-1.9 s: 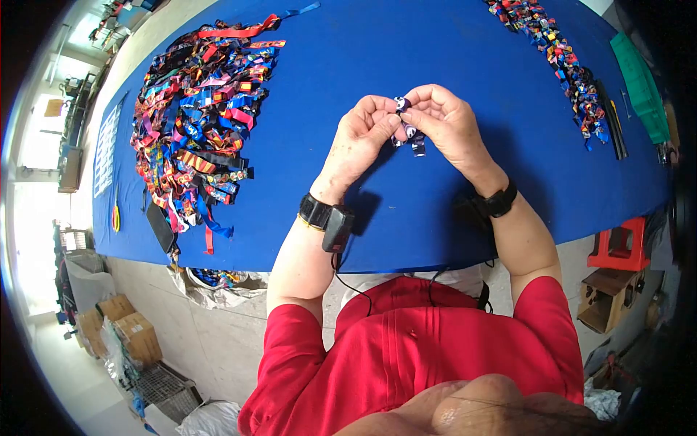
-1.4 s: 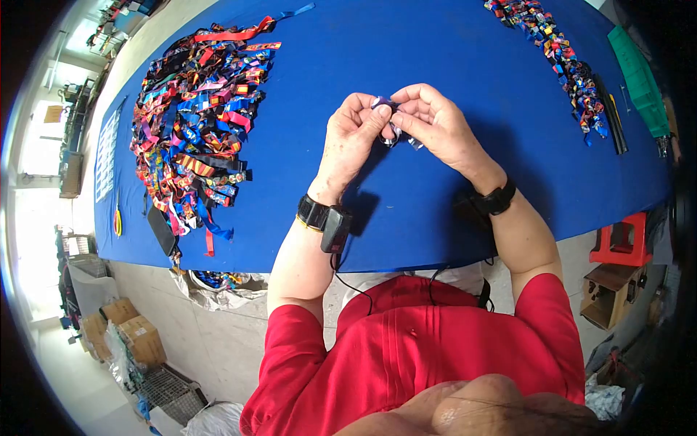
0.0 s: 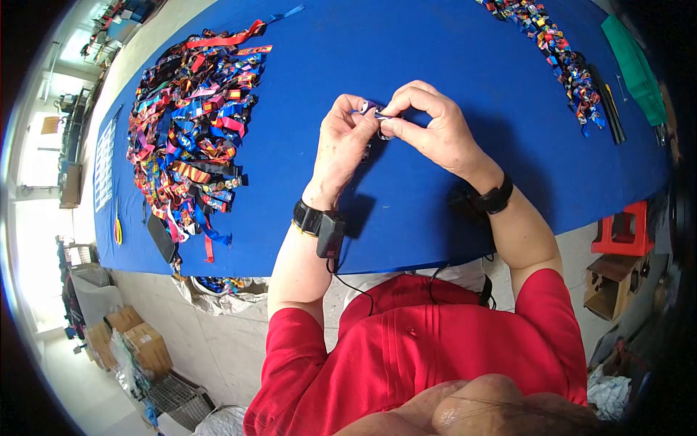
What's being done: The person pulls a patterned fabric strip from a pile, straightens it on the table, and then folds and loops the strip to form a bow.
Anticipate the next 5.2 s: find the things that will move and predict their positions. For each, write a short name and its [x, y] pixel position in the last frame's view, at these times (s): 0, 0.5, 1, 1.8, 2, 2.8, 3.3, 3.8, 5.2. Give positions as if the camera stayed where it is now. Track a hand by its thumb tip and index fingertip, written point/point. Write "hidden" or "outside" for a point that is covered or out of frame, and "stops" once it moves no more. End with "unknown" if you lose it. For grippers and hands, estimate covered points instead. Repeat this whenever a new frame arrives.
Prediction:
purple skull-patterned fabric strip: [378, 118] [373, 120] [382, 118] [399, 123] [394, 122] [395, 123] [401, 126] [402, 126] [405, 107]
left hand: [377, 114]/[372, 111] [371, 111]/[365, 107] [384, 126]/[366, 122] [394, 132]/[379, 129] [388, 129]/[374, 128] [372, 119]/[366, 116] [386, 127]/[383, 124] [385, 128]/[382, 124] [381, 120]/[397, 105]
right hand: [387, 123]/[393, 117] [390, 128]/[395, 119] [396, 128]/[388, 102] [400, 128]/[392, 112] [400, 127]/[390, 109] [399, 98]/[388, 112] [402, 104]/[394, 117] [399, 108]/[393, 119] [410, 85]/[408, 95]

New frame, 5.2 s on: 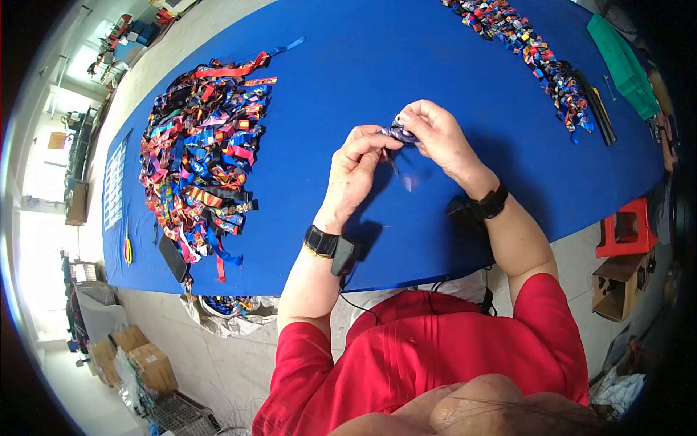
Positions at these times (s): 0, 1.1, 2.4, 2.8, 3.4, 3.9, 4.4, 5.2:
purple skull-patterned fabric strip: [399, 134] [386, 140] [392, 158] [392, 156] [388, 139] stops
left hand: [377, 147]/[391, 133] [381, 140]/[388, 146] [389, 152]/[389, 155] [390, 152]/[390, 154] [370, 134]/[373, 139] [365, 133]/[365, 133] [359, 130]/[363, 130] [379, 138]/[386, 141]
right hand: [401, 114]/[400, 123] [394, 133]/[389, 134] [396, 137]/[393, 138] [398, 139]/[393, 136] [397, 127]/[394, 127] [396, 128]/[393, 131] stops

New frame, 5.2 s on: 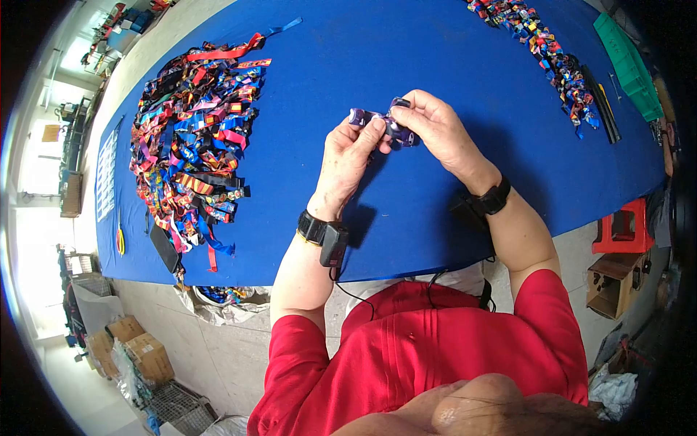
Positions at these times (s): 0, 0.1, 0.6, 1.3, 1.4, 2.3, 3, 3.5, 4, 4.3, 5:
purple skull-patterned fabric strip: [389, 124] [390, 124] [391, 127] [411, 158] [413, 158] [387, 130] [392, 135] [389, 132] [385, 117] [388, 122] [390, 121]
left hand: [380, 121]/[387, 126] [379, 122]/[386, 124] [378, 119]/[386, 121] [409, 152]/[407, 155] [408, 148]/[407, 157] [376, 118]/[383, 130] [389, 129]/[393, 136] [381, 125]/[383, 129] [359, 112]/[358, 110] [377, 121]/[382, 115] [376, 122]/[388, 127]
right hand: [395, 108]/[394, 117] [396, 107]/[397, 120] [394, 110]/[392, 118] [388, 132]/[385, 133] [390, 133]/[387, 134] [394, 117]/[394, 121] [398, 122]/[401, 128] [396, 119]/[397, 122] [397, 118]/[399, 119] [394, 122]/[388, 118] [410, 91]/[404, 98]

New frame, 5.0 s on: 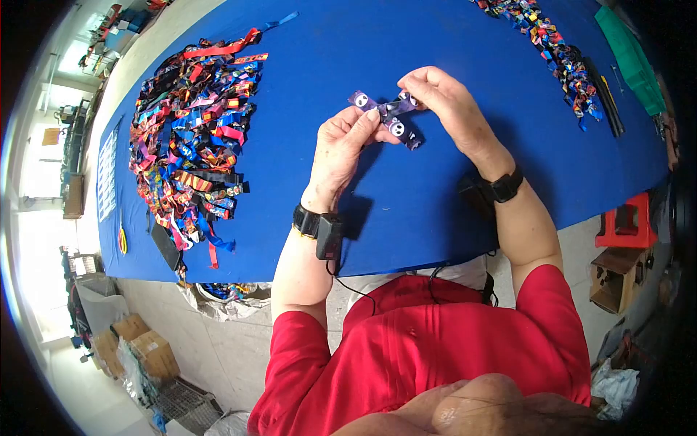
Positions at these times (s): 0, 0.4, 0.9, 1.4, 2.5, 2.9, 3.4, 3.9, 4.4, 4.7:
purple skull-patterned fabric strip: [388, 113] [402, 133] [402, 131] [401, 122] [390, 113] [388, 112] [393, 121] [387, 119] [382, 114] [384, 115]
left hand: [373, 114]/[386, 119] [394, 129]/[400, 133] [390, 124]/[397, 122] [383, 124]/[397, 117] [378, 118]/[382, 110] [381, 118]/[383, 110] [387, 120]/[391, 115] [385, 117]/[385, 115] [378, 116]/[381, 113] [374, 114]/[379, 113]
right hand: [408, 82]/[402, 89] [394, 111]/[394, 115] [394, 110]/[393, 113] [397, 102]/[397, 105] [398, 94]/[402, 104] [396, 96]/[400, 102] [391, 103]/[398, 112] [386, 110]/[386, 111] stops

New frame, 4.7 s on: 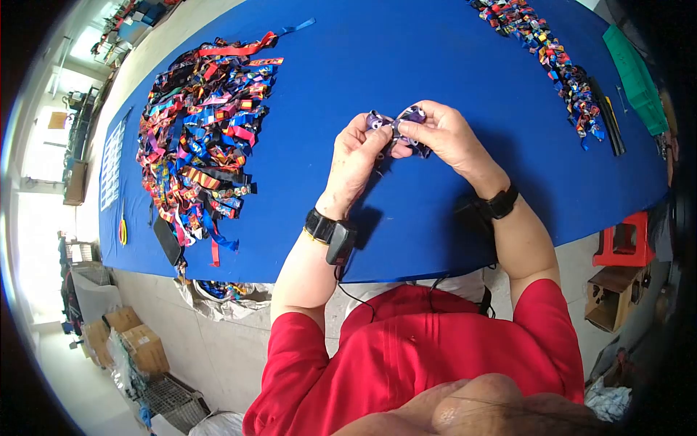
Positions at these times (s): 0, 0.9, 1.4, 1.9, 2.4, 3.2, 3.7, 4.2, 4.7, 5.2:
purple skull-patterned fabric strip: [395, 126] [400, 124] [398, 128] [394, 127] [399, 121] [398, 124] [400, 129] [399, 131] [409, 139] [401, 135]
left hand: [386, 125]/[391, 124] [393, 125]/[394, 123] [394, 128]/[399, 130] [390, 128]/[396, 133] [390, 131]/[404, 125] [387, 124]/[395, 129] [394, 129]/[401, 132] [397, 134]/[403, 140] [409, 144]/[410, 151] [397, 131]/[400, 137]
right hand: [401, 124]/[399, 124] [406, 122]/[406, 121] [402, 122]/[402, 122] [401, 126]/[401, 125] [407, 116]/[409, 118] [409, 113]/[407, 121] [408, 111]/[412, 123] [403, 118]/[403, 123] [404, 122]/[401, 126] [407, 128]/[407, 129]

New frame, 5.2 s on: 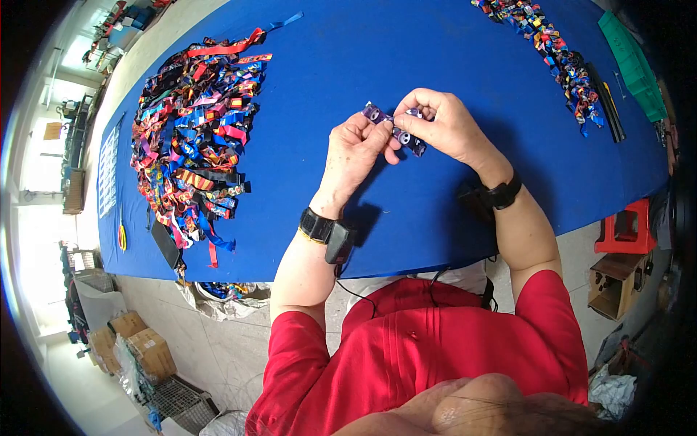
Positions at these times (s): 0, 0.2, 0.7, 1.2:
purple skull-patterned fabric strip: [393, 126] [394, 126] [397, 125] [402, 108]
left hand: [389, 123]/[393, 129] [390, 123]/[393, 128] [391, 129]/[396, 127] [385, 125]/[395, 115]
right hand: [399, 119]/[399, 119] [399, 120]/[401, 120] [403, 117]/[403, 120] [415, 100]/[414, 101]

